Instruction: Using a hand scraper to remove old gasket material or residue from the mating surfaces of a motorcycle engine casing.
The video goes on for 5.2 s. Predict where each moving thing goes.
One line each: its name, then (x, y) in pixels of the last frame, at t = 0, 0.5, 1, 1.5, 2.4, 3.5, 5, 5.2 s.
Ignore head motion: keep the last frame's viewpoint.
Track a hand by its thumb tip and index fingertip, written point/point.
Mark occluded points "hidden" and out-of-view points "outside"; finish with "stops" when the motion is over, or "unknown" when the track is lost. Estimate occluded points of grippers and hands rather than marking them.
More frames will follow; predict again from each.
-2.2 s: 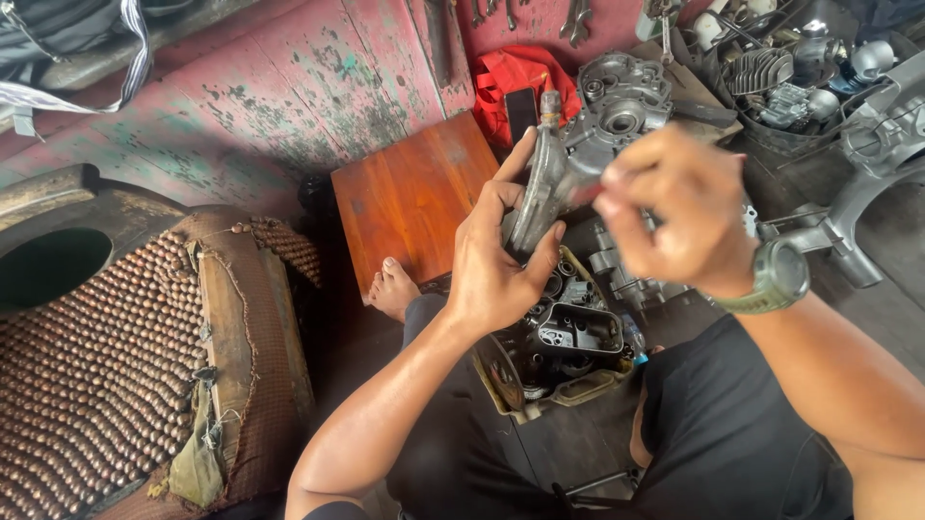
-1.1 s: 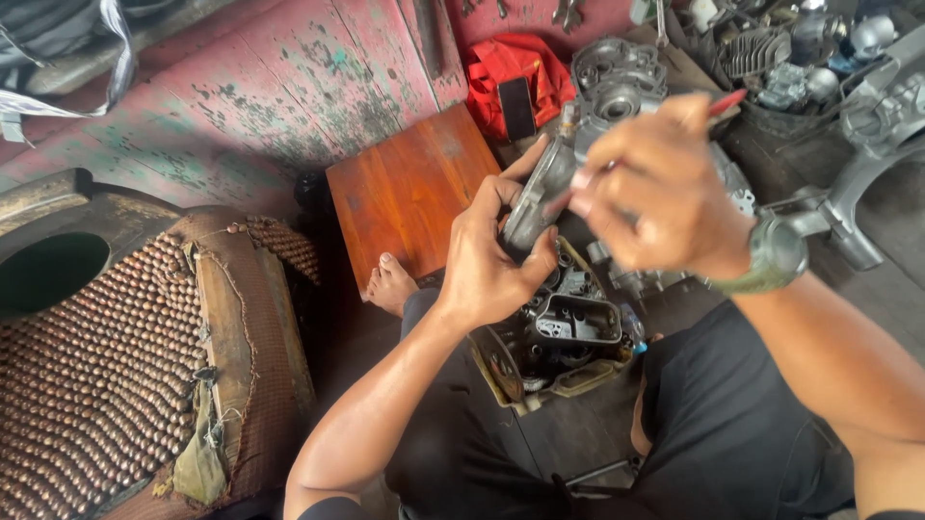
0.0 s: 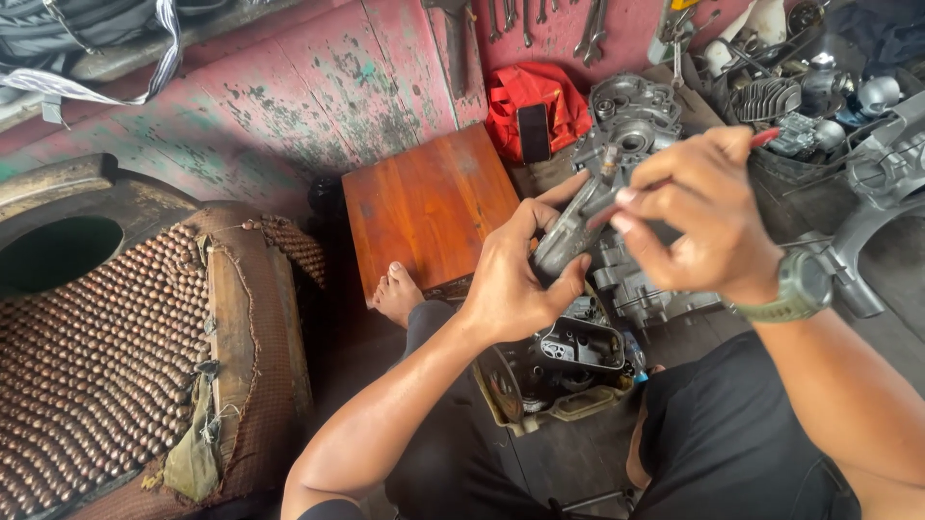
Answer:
thin red hand scraper: (679, 179) (677, 180) (657, 197) (654, 202) (662, 204) (655, 210) (691, 179) (675, 191)
right hand: (617, 206)/(629, 223) (618, 212)/(628, 221) (594, 243)/(609, 237) (589, 250)/(599, 243) (591, 240)/(600, 238) (590, 248)/(597, 250) (625, 210)/(631, 208) (607, 233)/(617, 226)

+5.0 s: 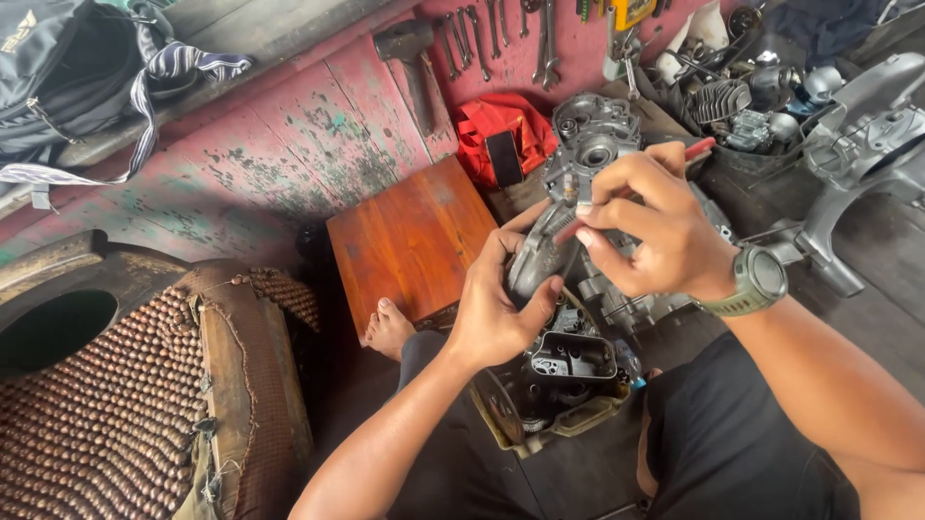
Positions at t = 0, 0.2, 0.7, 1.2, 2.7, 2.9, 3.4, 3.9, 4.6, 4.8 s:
grey metal engine cover: (545, 248) (543, 249) (551, 246) (551, 229) (533, 224) (536, 226) (539, 229) (541, 232) (548, 235) (548, 238)
thin red hand scraper: (633, 191) (621, 203) (622, 213) (631, 218) (593, 185) (572, 233) (615, 221) (596, 209) (573, 244) (609, 207)
left hand: (558, 278)/(533, 265) (562, 278)/(534, 265) (562, 281)/(543, 261) (573, 273)/(546, 244) (540, 277)/(521, 212) (543, 279)/(526, 212) (545, 282)/(531, 217) (545, 283)/(533, 218) (553, 283)/(541, 223) (556, 283)/(546, 230)
right hand: (578, 225)/(585, 222) (564, 247)/(574, 240) (565, 253)/(576, 256) (578, 253)/(578, 255) (605, 189)/(605, 183) (583, 228)/(583, 229) (578, 238)/(578, 237) (595, 213)/(594, 206) (567, 248)/(562, 228) (585, 231)/(572, 204)

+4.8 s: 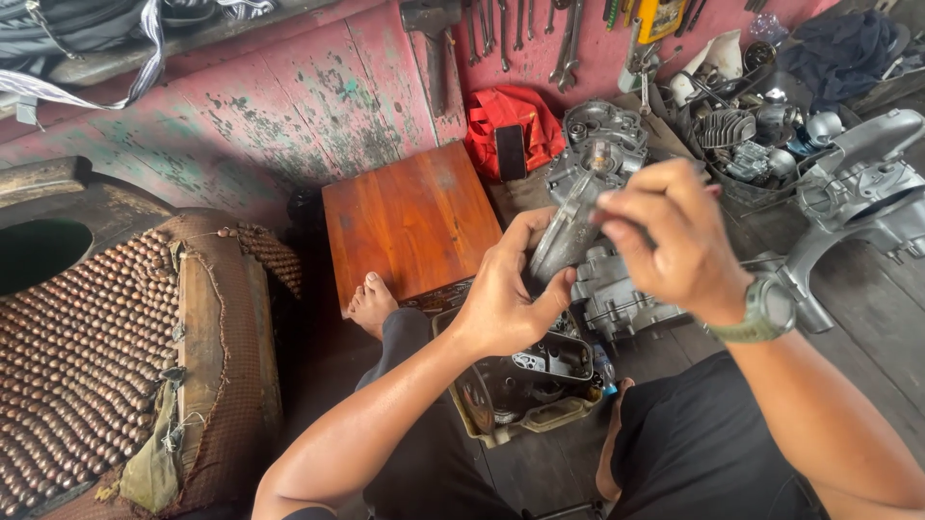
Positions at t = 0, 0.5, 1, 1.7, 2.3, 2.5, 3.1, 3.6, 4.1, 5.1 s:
thin red hand scraper: (636, 207) (669, 175) (651, 190) (680, 162) (662, 181) (649, 188) (662, 181) (639, 207) (646, 199) (664, 183)
left hand: (571, 276)/(568, 221) (571, 277)/(568, 223) (575, 270)/(568, 219) (569, 277)/(559, 213) (576, 269)/(567, 217) (573, 267)/(564, 217) (571, 269)/(564, 210) (576, 278)/(562, 204) stops
right hand: (609, 227)/(599, 199) (613, 193)/(609, 189) (605, 210)/(602, 212) (635, 178)/(637, 189) (622, 192)/(620, 198) (609, 208)/(603, 212) (622, 195)/(616, 206) (600, 228)/(592, 232) (601, 218)/(595, 221) (626, 189)/(621, 193)

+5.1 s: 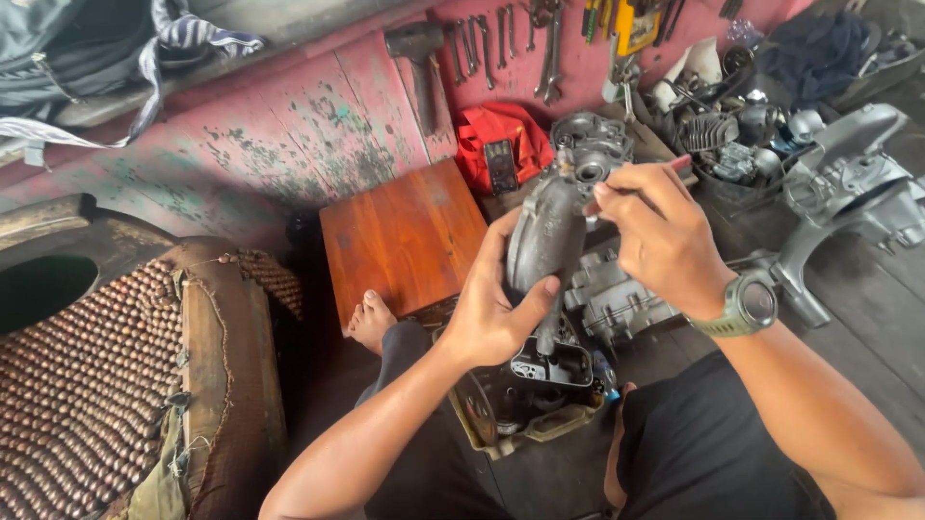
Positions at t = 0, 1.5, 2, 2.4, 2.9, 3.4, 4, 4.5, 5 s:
thin red hand scraper: (637, 185) (616, 203) (612, 223) (634, 193) (618, 212) (622, 212) (619, 215) (609, 214) (631, 193)
left hand: (555, 279)/(537, 208) (558, 279)/(540, 211) (561, 284)/(548, 216) (557, 282)/(542, 215) (559, 282)/(544, 215) (560, 285)/(545, 219) (558, 282)/(544, 216) (560, 282)/(546, 217) (563, 288)/(551, 223)
right hand: (602, 193)/(597, 196) (575, 224)/(575, 231) (576, 237)/(570, 242) (599, 206)/(594, 215) (581, 226)/(576, 231) (586, 227)/(584, 226) (578, 224)/(574, 225) (569, 233)/(568, 240) (596, 206)/(593, 211)

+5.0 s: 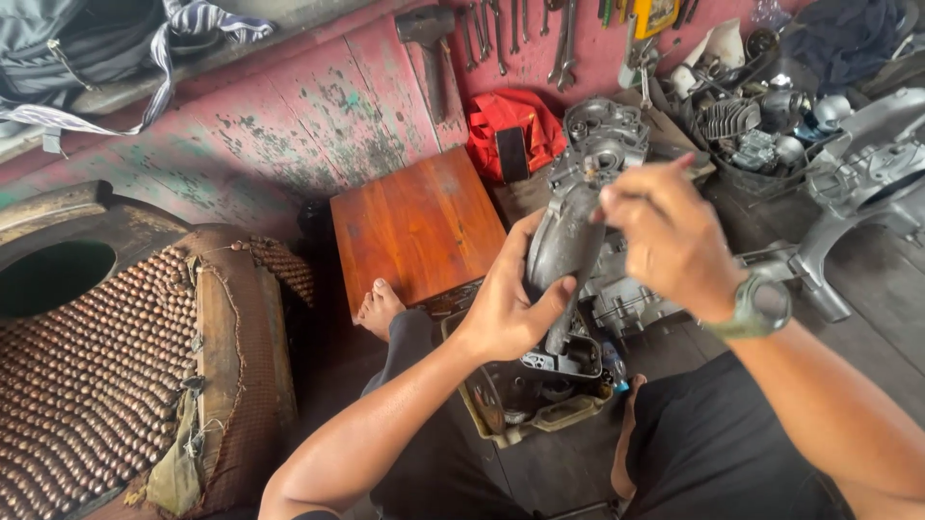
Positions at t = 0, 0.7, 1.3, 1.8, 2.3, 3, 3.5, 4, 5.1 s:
thin red hand scraper: (643, 188) (624, 208) (624, 204) (626, 203) (649, 181) (635, 197) (626, 203) (626, 206) (626, 213)
right hand: (607, 201)/(603, 206) (589, 227)/(585, 231) (591, 228)/(580, 231) (589, 228)/(577, 228) (616, 193)/(604, 194) (604, 217)/(587, 216) (595, 223)/(583, 226) (593, 230)/(582, 234) (589, 231)/(576, 240)

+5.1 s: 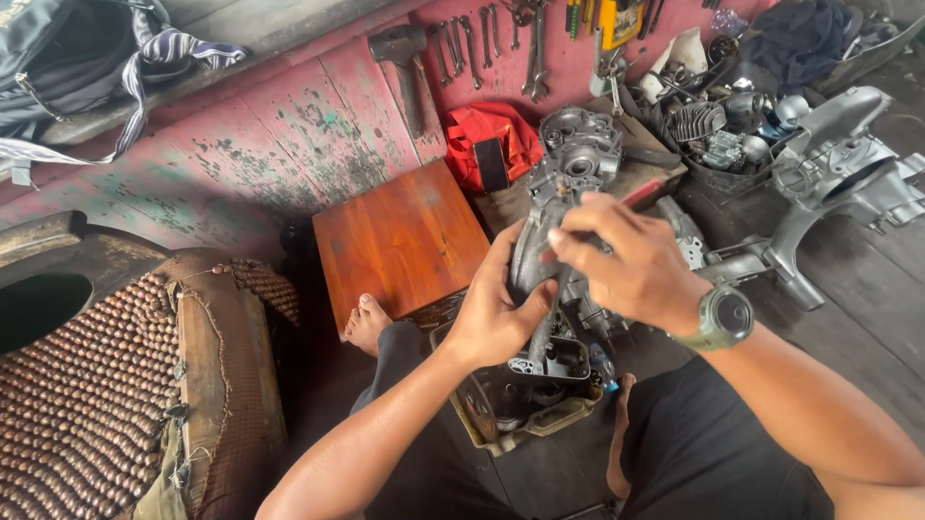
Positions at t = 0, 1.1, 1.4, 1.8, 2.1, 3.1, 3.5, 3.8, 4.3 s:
thin red hand scraper: (603, 217) (602, 215) (607, 213) (604, 216) (613, 203) (622, 205) (604, 223) (600, 220) (609, 210)
right hand: (569, 235)/(556, 245) (571, 228)/(561, 224) (572, 230)/(567, 235) (567, 234)/(560, 239) (579, 220)/(566, 223) (577, 220)/(575, 227) (572, 240)/(558, 245) stops

